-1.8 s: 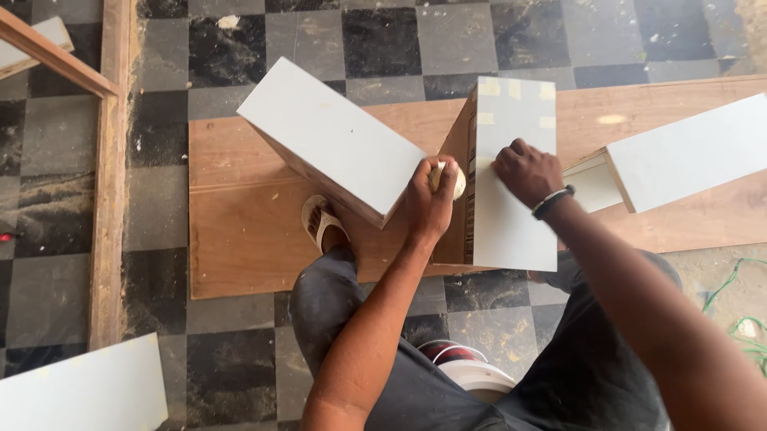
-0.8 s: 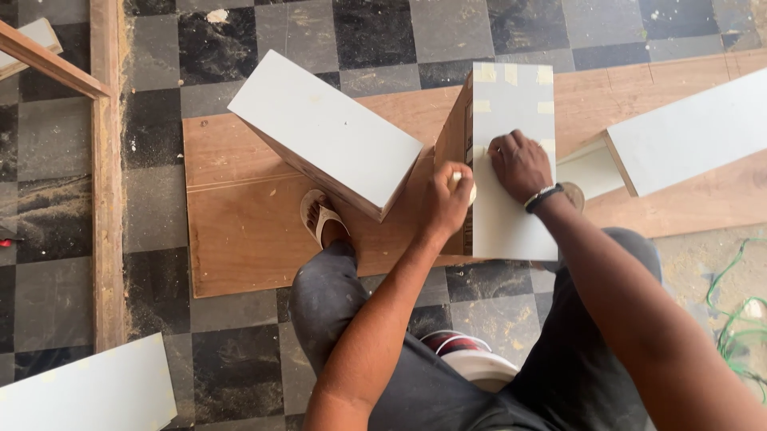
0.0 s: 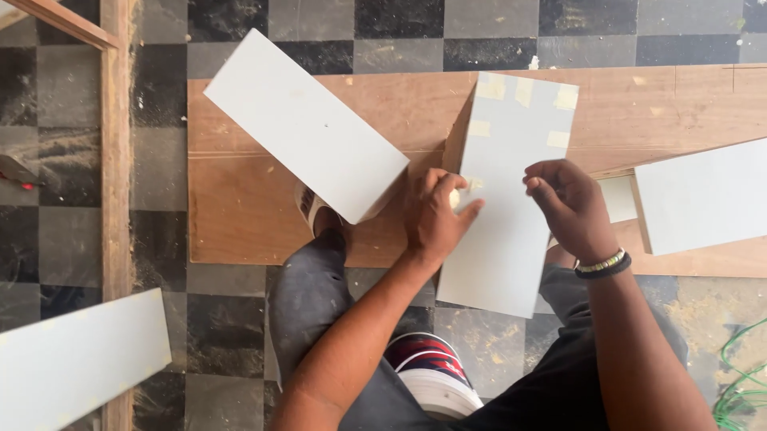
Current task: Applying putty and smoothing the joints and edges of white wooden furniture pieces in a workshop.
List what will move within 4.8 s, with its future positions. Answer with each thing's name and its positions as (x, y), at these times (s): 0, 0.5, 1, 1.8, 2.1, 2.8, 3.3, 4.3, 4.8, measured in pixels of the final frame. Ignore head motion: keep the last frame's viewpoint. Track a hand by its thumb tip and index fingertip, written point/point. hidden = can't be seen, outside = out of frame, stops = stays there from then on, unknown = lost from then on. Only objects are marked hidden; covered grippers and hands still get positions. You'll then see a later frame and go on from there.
crumpled ball of cream masking tape: (451, 198) (403, 186) (384, 179) (447, 209) (451, 209) (462, 186) (442, 199) (454, 221) (456, 221)
strip of cream masking tape: (472, 184) (425, 171) (392, 155) (480, 185) hidden hidden hidden hidden hidden
left hand: (480, 203)/(461, 188) (424, 169)/(418, 173) (385, 151)/(386, 156) (471, 206)/(467, 185) (457, 191)/(470, 182) (461, 192)/(474, 169) (464, 196)/(462, 179) (466, 189)/(469, 216) (468, 190)/(472, 214)
right hand: (531, 182)/(531, 175) (502, 204)/(507, 189) (480, 214)/(484, 190) (489, 184)/(499, 185) (474, 199)/(472, 191) (468, 209)/(465, 170) (487, 206)/(484, 183) (537, 196)/(540, 174) (547, 183)/(550, 168)

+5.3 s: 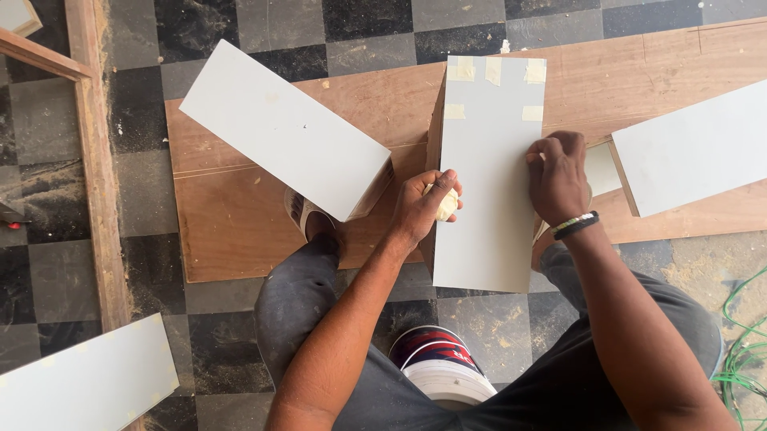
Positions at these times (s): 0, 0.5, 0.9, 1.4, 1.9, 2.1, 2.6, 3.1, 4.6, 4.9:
crumpled ball of cream masking tape: (442, 201) (441, 201) (442, 200) (446, 200) (441, 194) (436, 187) (456, 197) (462, 191) (478, 217) (480, 218)
strip of cream masking tape: hidden hidden hidden (545, 145) (450, 177) hidden hidden hidden hidden hidden
left hand: (452, 171)/(458, 193) (451, 172)/(456, 191) (455, 173)/(457, 191) (465, 181)/(462, 195) (425, 160)/(452, 182) (413, 153)/(442, 163) (423, 173)/(444, 160) (490, 204)/(469, 153) (490, 198)/(491, 206) (493, 199)/(493, 208)
right hand: (533, 155)/(532, 154) (546, 145)/(557, 131) (540, 149)/(528, 156) (545, 135)/(534, 139) (450, 186)/(454, 180) (439, 227)/(437, 188) (476, 174)/(446, 179) (475, 163)/(469, 154) (553, 115)/(548, 114) (543, 118)/(543, 104)

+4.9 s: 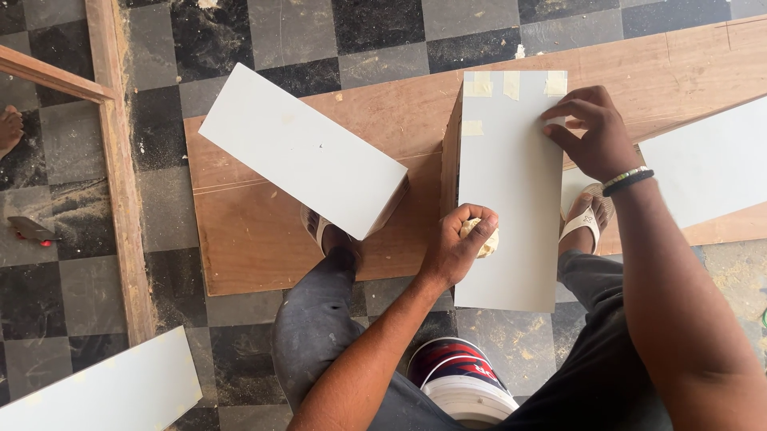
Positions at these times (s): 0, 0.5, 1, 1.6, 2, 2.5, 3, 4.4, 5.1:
crumpled ball of cream masking tape: (482, 237) (478, 236) (476, 237) (477, 242) (441, 223) (429, 196) (453, 197) (445, 201) (493, 243)
left hand: (494, 218)/(496, 225) (490, 218)/(493, 223) (490, 219)/(491, 225) (489, 221)/(492, 227) (414, 187)/(451, 198) (404, 197)/(421, 170) (425, 186)/(435, 181) (413, 189)/(461, 200) (505, 250)/(490, 222)
right hand: (547, 130)/(547, 115) (560, 117)/(562, 117) (562, 113)/(557, 113) (544, 150)/(546, 156) (456, 199)/(463, 185) (426, 235)/(439, 173) (460, 209)/(460, 149) (499, 136)/(496, 126) (531, 93)/(540, 94)

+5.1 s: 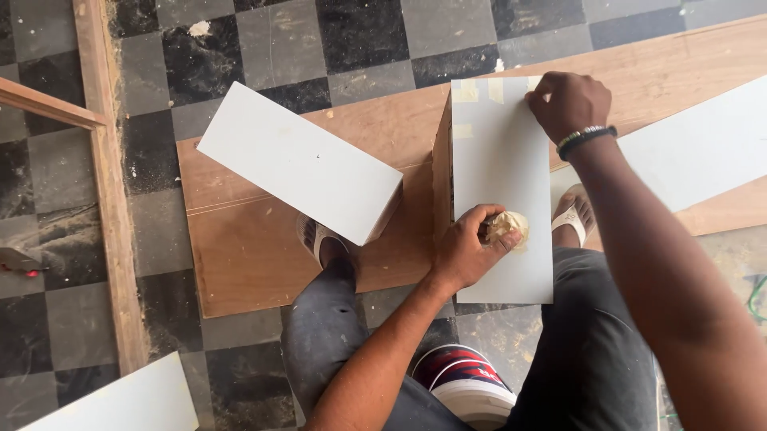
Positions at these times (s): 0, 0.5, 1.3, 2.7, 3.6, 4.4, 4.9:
crumpled ball of cream masking tape: (507, 231) (506, 242) (500, 229) (438, 182) (453, 207) (488, 226) (500, 224)
strip of cream masking tape: hidden hidden (549, 90) (461, 167) hidden hidden hidden
left hand: (521, 236)/(501, 212) (520, 246)/(503, 222) (510, 230)/(493, 213) (430, 170)/(442, 175) (456, 180)/(463, 181) (514, 229)/(492, 200) (498, 203)/(513, 223)
right hand: (532, 91)/(539, 92) (549, 86)/(557, 90) (563, 78)/(562, 80) (448, 218)/(448, 188) (505, 129)/(498, 120) (574, 84)/(575, 85) (573, 82)/(577, 84)

